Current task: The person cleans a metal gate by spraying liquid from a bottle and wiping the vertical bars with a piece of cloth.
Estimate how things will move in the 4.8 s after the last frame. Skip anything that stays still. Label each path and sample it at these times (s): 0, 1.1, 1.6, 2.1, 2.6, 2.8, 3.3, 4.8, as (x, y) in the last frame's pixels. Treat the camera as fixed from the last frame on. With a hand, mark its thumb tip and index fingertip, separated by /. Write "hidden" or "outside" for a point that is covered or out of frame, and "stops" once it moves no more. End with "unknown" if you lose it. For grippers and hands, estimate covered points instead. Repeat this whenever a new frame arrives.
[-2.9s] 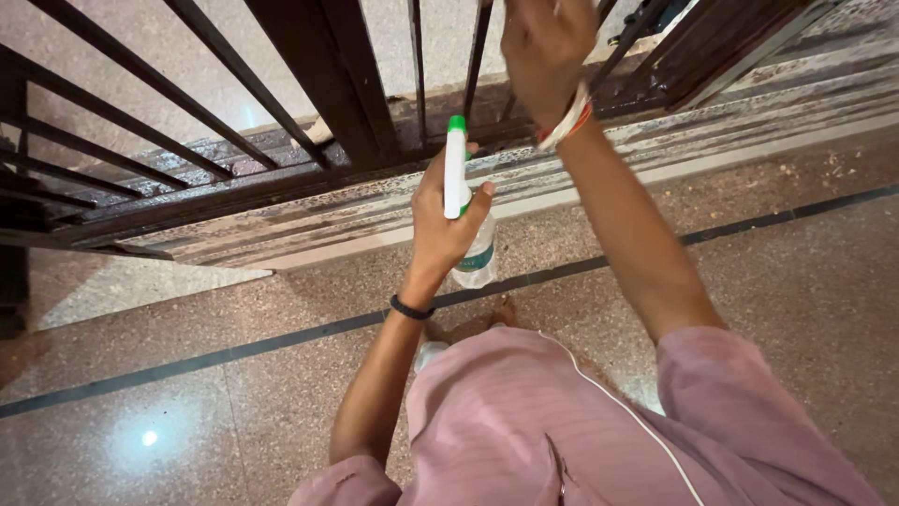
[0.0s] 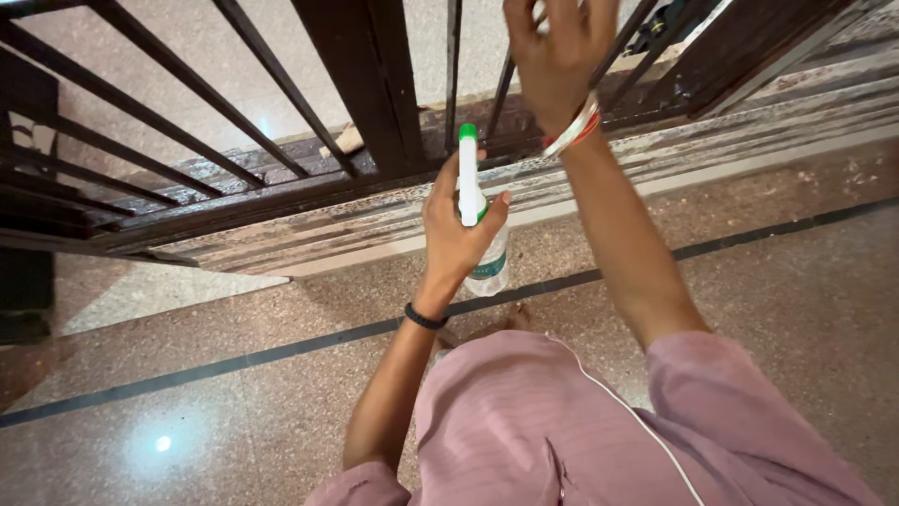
clear spray bottle with white and green nozzle: (479, 222) (469, 227) (474, 229) (490, 227) (500, 229) (495, 230) (497, 232) (498, 222)
small brownish cloth: hidden (481, 106) (494, 71) (512, 63) (531, 56) (536, 13) (537, 12) (530, 53)
left hand: (507, 195)/(475, 146) (494, 202)/(462, 159) (501, 208)/(472, 162) (518, 205)/(492, 161) (524, 204)/(499, 162) (517, 206)/(494, 166) (522, 207)/(496, 164) (526, 196)/(498, 152)
right hand: outside (480, 108)/(492, 119) (494, 73)/(497, 69) unknown

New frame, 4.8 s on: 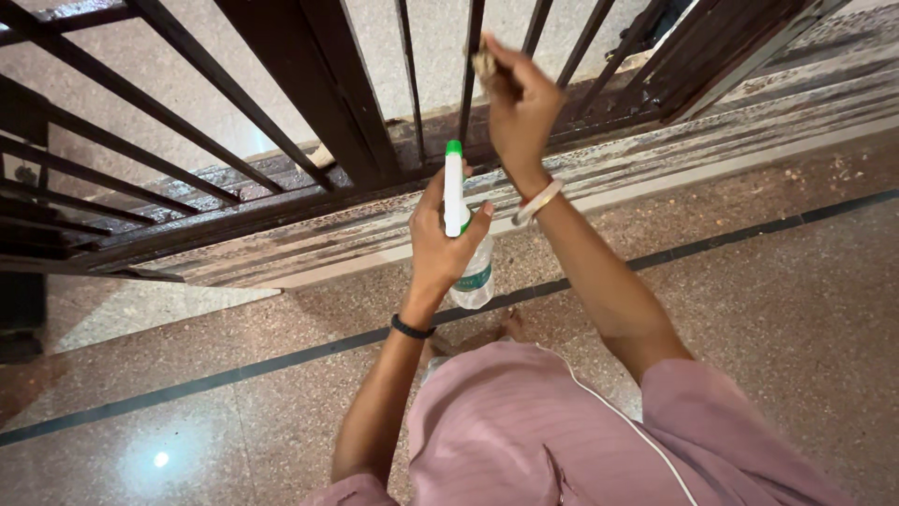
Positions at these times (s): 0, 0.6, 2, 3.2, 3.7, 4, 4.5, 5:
clear spray bottle with white and green nozzle: (464, 233) (449, 238) (461, 239) (444, 259) (444, 271) stops
small brownish cloth: (487, 67) (490, 14) hidden (466, 148) (445, 168) (435, 155) hidden hidden
left hand: (489, 207)/(461, 164) (475, 212)/(447, 171) (485, 212)/(460, 172) (462, 232)/(439, 201) (459, 244)/(439, 219) (457, 244)/(439, 221) (457, 253)/(438, 228) (454, 246)/(434, 220)
right hand: (483, 63)/(487, 39) (485, 19)/(497, 18) (506, 13)/(517, 34) (463, 148)/(465, 130) (450, 172)/(447, 151) (447, 164)/(442, 140) (436, 152)/(435, 140) (431, 153)/(428, 144)

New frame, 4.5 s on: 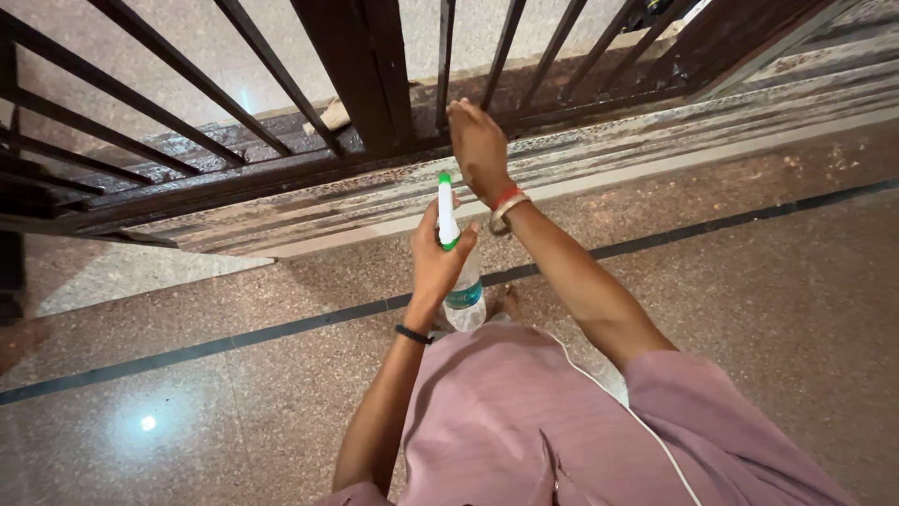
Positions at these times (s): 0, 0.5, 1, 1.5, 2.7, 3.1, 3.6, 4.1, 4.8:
clear spray bottle with white and green nozzle: (457, 254) (455, 248) (456, 239) (466, 224) (457, 244) (460, 243) (453, 244) (462, 239) (461, 238)
left hand: (475, 228)/(456, 201) (473, 220)/(453, 192) (474, 213)/(459, 190) (480, 186)/(467, 175) (471, 214)/(452, 192) (473, 213)/(453, 189) (467, 216)/(448, 193) (475, 208)/(453, 184) (478, 209)/(455, 181)
right hand: (454, 120)/(452, 107) (449, 121)/(446, 111) (462, 156)/(459, 141) (504, 181)/(504, 170) (451, 120)/(447, 109) (452, 121)/(451, 118) (454, 120)/(453, 119) (452, 113)/(451, 113) (460, 122)/(455, 111)

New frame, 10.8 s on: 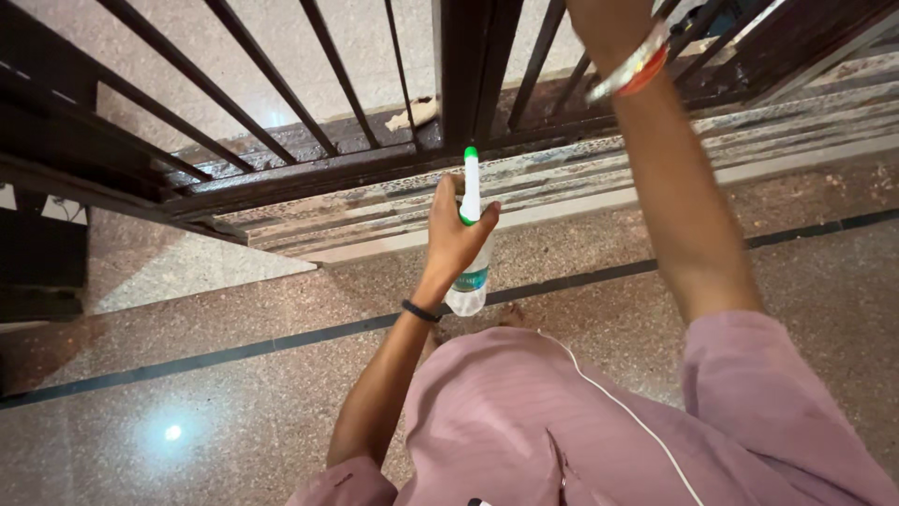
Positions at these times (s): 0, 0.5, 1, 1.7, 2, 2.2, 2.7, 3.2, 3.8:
clear spray bottle with white and green nozzle: (471, 233) (463, 244) (458, 247) (456, 251) (453, 247) (446, 244) (453, 240) (454, 238) (464, 233)
small brownish cloth: hidden (465, 110) (463, 83) (459, 39) (450, 120) (459, 141) (460, 79) (473, 72) (483, 124)
left hand: (498, 206)/(471, 187) (489, 221)/(465, 197) (482, 226)/(459, 195) (478, 226)/(454, 196) (471, 219)/(446, 187) (468, 217)/(440, 185) (474, 216)/(448, 187) (476, 214)/(450, 183) (487, 209)/(462, 176)

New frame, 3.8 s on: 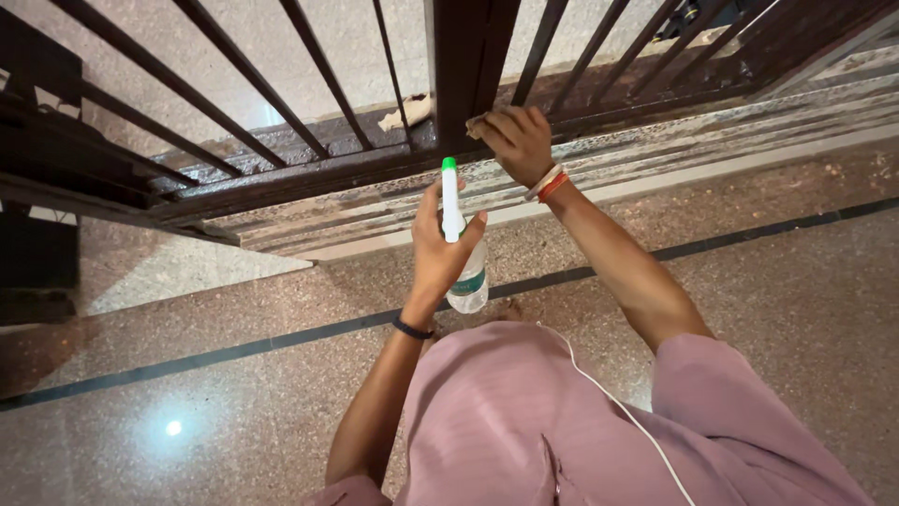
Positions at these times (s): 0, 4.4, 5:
small brownish cloth: (478, 126) hidden (457, 8)
left hand: (483, 216)/(457, 182) (478, 212)/(446, 166) (475, 205)/(444, 161)

